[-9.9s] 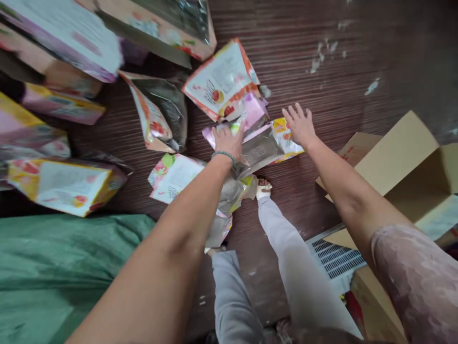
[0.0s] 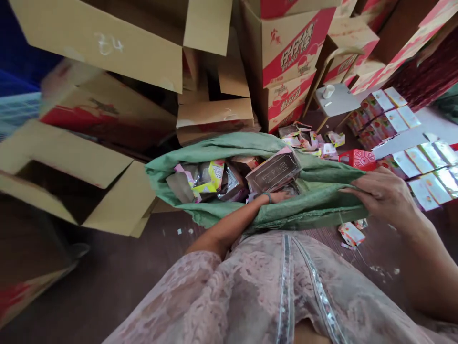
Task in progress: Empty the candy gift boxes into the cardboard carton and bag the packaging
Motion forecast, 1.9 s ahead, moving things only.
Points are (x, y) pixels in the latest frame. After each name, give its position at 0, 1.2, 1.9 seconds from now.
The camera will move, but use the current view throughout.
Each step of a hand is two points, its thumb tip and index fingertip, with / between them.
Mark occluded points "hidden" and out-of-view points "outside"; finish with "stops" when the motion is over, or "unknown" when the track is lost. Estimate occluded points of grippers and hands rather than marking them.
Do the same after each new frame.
large green woven sack: (258, 183) (266, 138) (229, 149)
left hand: (291, 204)/(295, 203) (209, 8)/(206, 36) (210, 170)/(209, 155)
right hand: (341, 192)/(358, 201) (344, 184)/(351, 197) (248, 181)/(249, 167)

